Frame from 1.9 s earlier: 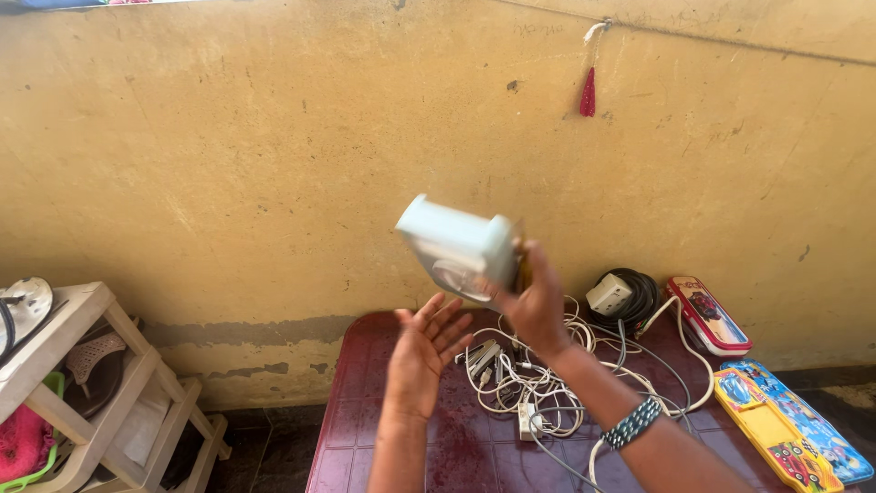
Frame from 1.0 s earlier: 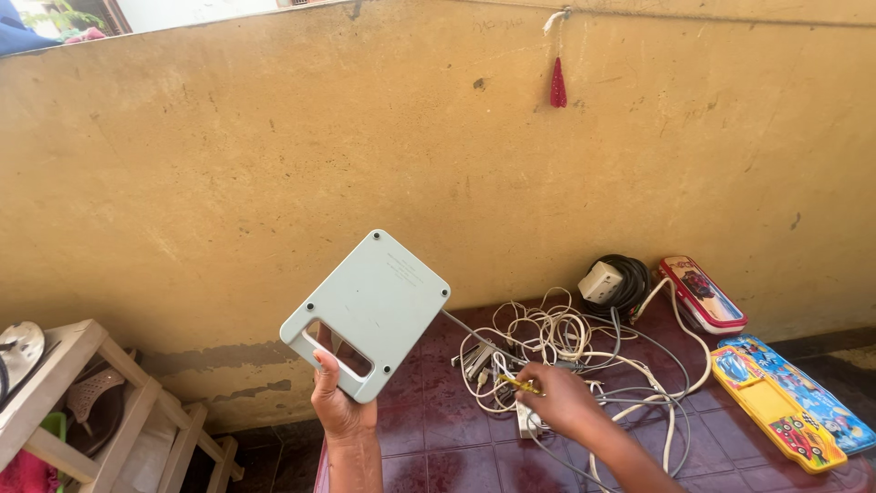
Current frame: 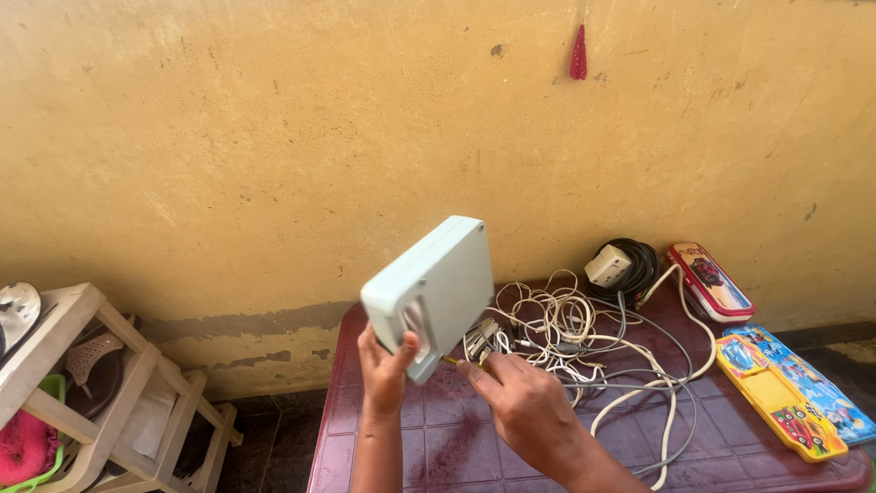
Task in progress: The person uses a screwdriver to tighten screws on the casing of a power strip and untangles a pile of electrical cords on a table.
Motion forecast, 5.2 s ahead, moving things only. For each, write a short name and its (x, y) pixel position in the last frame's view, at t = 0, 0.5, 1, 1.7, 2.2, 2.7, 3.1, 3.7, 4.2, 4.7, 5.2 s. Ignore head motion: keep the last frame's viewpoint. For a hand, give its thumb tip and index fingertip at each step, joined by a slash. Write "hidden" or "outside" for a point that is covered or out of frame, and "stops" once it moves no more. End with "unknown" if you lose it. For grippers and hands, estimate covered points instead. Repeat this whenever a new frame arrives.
pale blue-green power strip with handle: (431, 294) (461, 303) (424, 303) (453, 306) (511, 308) (607, 296) (628, 265) (685, 250) (608, 274) (545, 249) (562, 245)
yellow screwdriver: (457, 366) (476, 386) (506, 323) (469, 299) (545, 311) (660, 323) (744, 294) (767, 297) (692, 282) (665, 299) (632, 320)
left hand: (409, 333)/(412, 315) (463, 333)/(436, 304) (392, 314)/(385, 301) (424, 316)/(415, 299) (511, 337)/(478, 309) (620, 319)/(578, 285) (608, 245)/(575, 219) (667, 186)/(656, 184) (579, 269)/(574, 263) (543, 277)/(504, 249) (562, 276)/(518, 245)
right hand: (490, 389)/(464, 360) (485, 373)/(468, 374) (503, 333)/(496, 306) (486, 319)/(471, 291) (573, 343)/(552, 308) (666, 340)/(657, 316) (705, 296)/(704, 300) (755, 281)/(719, 289) (680, 289)/(662, 295) (652, 329)/(637, 295) (640, 334)/(634, 313)

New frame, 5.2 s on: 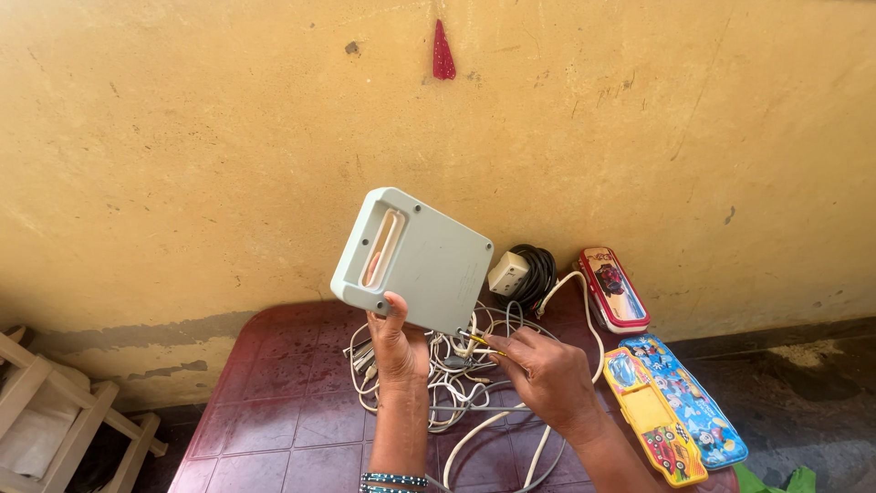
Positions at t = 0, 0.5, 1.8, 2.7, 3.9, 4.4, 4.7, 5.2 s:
pale blue-green power strip with handle: (415, 262) (466, 267) (421, 277) (458, 276) (407, 263) (464, 304) (479, 305) (481, 308)
yellow screwdriver: (485, 342) (473, 355) (536, 314) (527, 318) (481, 346) (483, 323) (472, 336) (537, 315)
left hand: (396, 298)/(381, 259) (460, 315)/(422, 279) (371, 298)/(378, 270) (443, 328)/(412, 285) (408, 289)/(376, 273) (454, 302)/(429, 277) (477, 309)/(447, 279) (480, 315)/(449, 281)
right hand: (492, 358)/(487, 335) (483, 352)/(480, 350) (530, 316)/(530, 297) (522, 329)/(526, 313) (485, 361)/(481, 341) (498, 354)/(494, 321) (495, 362)/(489, 333) (538, 331)/(541, 303)

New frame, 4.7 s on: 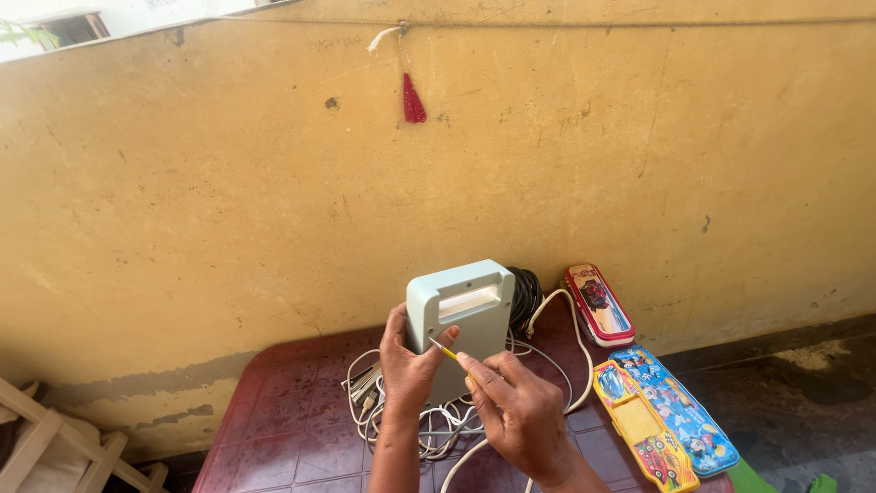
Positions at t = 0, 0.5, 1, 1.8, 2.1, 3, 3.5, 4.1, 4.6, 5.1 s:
pale blue-green power strip with handle: (460, 326) (462, 329) (475, 332) (471, 317) (474, 313) (455, 316) (478, 311) (399, 331) (433, 336) (448, 328)
yellow screwdriver: (450, 355) (510, 330) (516, 331) (506, 351) (513, 338) (458, 352) (477, 364) (488, 336) (495, 327) (507, 326)
left hand: (458, 330)/(429, 304) (460, 336)/(431, 306) (476, 342)/(445, 310) (479, 354)/(446, 300) (482, 353)/(449, 319) (462, 328)/(427, 311) (476, 344)/(448, 313) (371, 344)/(358, 323) (419, 345)/(398, 319) (450, 363)/(422, 319)
right hand: (474, 379)/(465, 350) (513, 346)/(512, 319) (514, 343)/(514, 316) (527, 348)/(503, 338) (507, 347)/(504, 324) (471, 376)/(466, 345) (483, 367)/(473, 358) (498, 359)/(490, 330) (509, 353)/(499, 324) (524, 350)/(510, 319)

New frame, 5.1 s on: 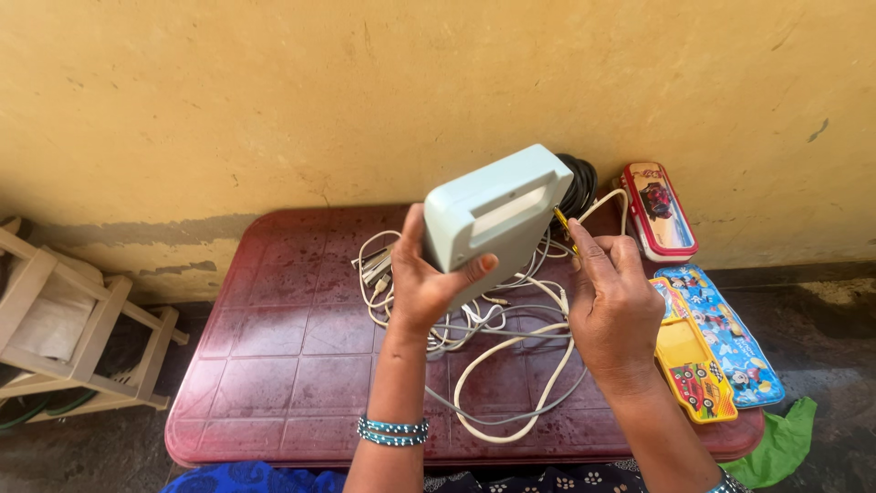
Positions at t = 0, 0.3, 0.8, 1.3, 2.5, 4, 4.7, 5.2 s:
pale blue-green power strip with handle: (495, 222) (525, 218) (499, 206) (352, 177) (517, 240) (126, 242) (129, 239) (21, 273)
yellow screwdriver: (567, 230) (592, 247) (561, 231) (571, 253) (592, 225) (522, 339) outside (542, 104)
grey power cord: (527, 414) (527, 414) (527, 414) (527, 414) (527, 414) (481, 339) outside (510, 119)
left hand: (494, 264)/(462, 206) (526, 274)/(487, 221) (492, 236)/(450, 194) (297, 203)/(306, 182) (519, 248)/(509, 154) (97, 261)/(127, 238) (93, 260)/(125, 238) (1, 298)/(40, 265)
right hand: (580, 261)/(573, 222) (585, 254)/(587, 222) (566, 248)/(556, 220) (536, 260)/(545, 241) (590, 241)/(580, 269) (505, 342)/(514, 360) (702, 2)/outside (579, 107)/(557, 103)

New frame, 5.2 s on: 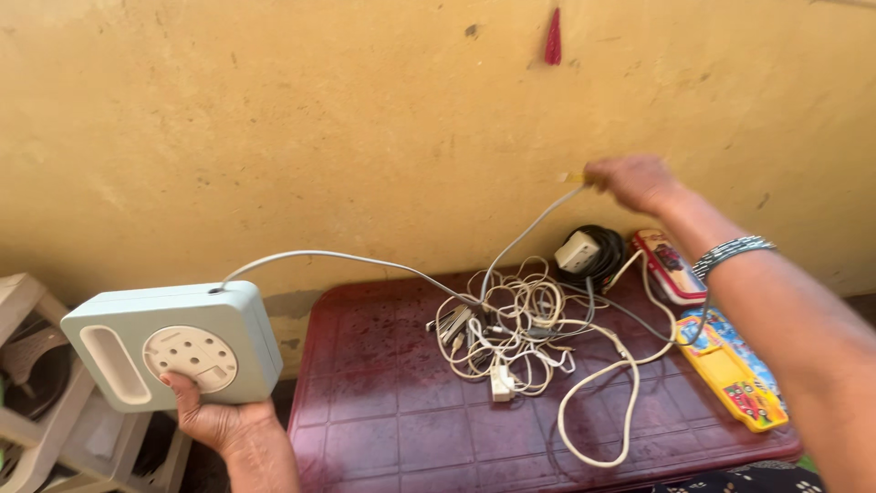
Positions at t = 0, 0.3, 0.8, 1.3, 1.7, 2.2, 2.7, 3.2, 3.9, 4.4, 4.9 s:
pale blue-green power strip with handle: (174, 346) (194, 330) (281, 311) (261, 313) (276, 314) (348, 306) (359, 300) (378, 311) (393, 319) (398, 314) (396, 305)
yellow screwdriver: (582, 179) (576, 237) (599, 233) (527, 303) (619, 243) (658, 253) (504, 320) (425, 366) (433, 379) (420, 366) (415, 358)
grey power cord: (572, 192) (624, 214) (639, 229) (571, 284) (650, 253) (665, 278) (632, 317) stops
left hand: (171, 370)/(178, 340) (186, 359)/(192, 328) (275, 324)/(245, 308) (252, 331)/(239, 312) (269, 326)/(244, 313) (344, 311)/(309, 303) (340, 310)/(315, 301) (339, 310)/(343, 306) (348, 312)/(356, 303) (350, 307)/(361, 302) (357, 307)/(358, 301)
right hand: (612, 181)/(593, 179) (588, 239)/(580, 235) (601, 253)/(596, 238) (547, 302)/(534, 298) (613, 251)/(614, 244) (648, 267)/(655, 258) (517, 336)/(505, 306) (435, 386)/(420, 357) (449, 395)/(429, 374) (431, 382)/(415, 361) (416, 369)/(408, 353)

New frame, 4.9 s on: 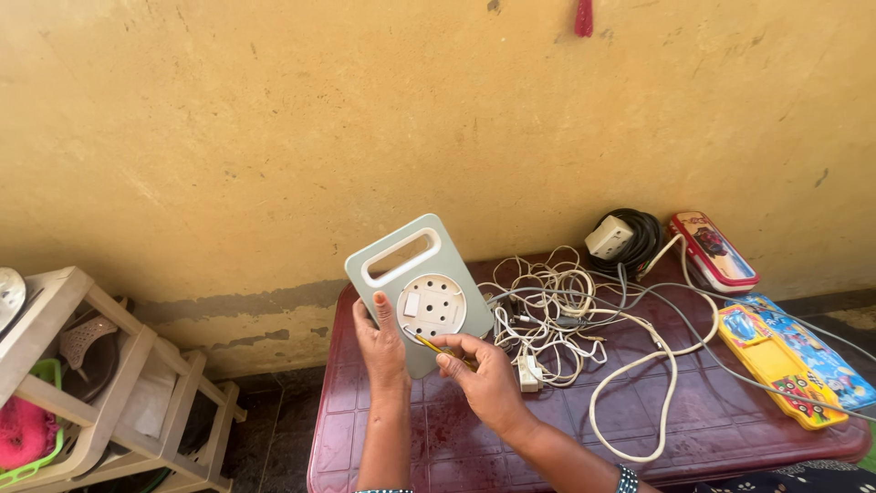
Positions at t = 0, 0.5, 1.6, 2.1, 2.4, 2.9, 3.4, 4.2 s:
pale blue-green power strip with handle: (419, 294) (410, 300) (425, 294) (411, 295) (427, 303) (432, 307) (418, 299) (432, 303)
yellow screwdriver: (437, 348) (468, 352) hidden (474, 313) (477, 324) (473, 341) (484, 319) (476, 364)
left hand: (379, 296)/(381, 290) (370, 300)/(372, 297) (407, 296)/(382, 296) (363, 292)/(370, 278) (382, 294)/(387, 277) (385, 296)/(395, 280) (382, 297)/(386, 295) (394, 300)/(393, 285)
right hand: (438, 359)/(430, 343) (472, 366)/(460, 339) (456, 339)/(437, 310) (490, 327)/(478, 308) (508, 323)/(480, 320) (508, 331)/(471, 340) (478, 329)/(468, 311) (482, 380)/(463, 351)

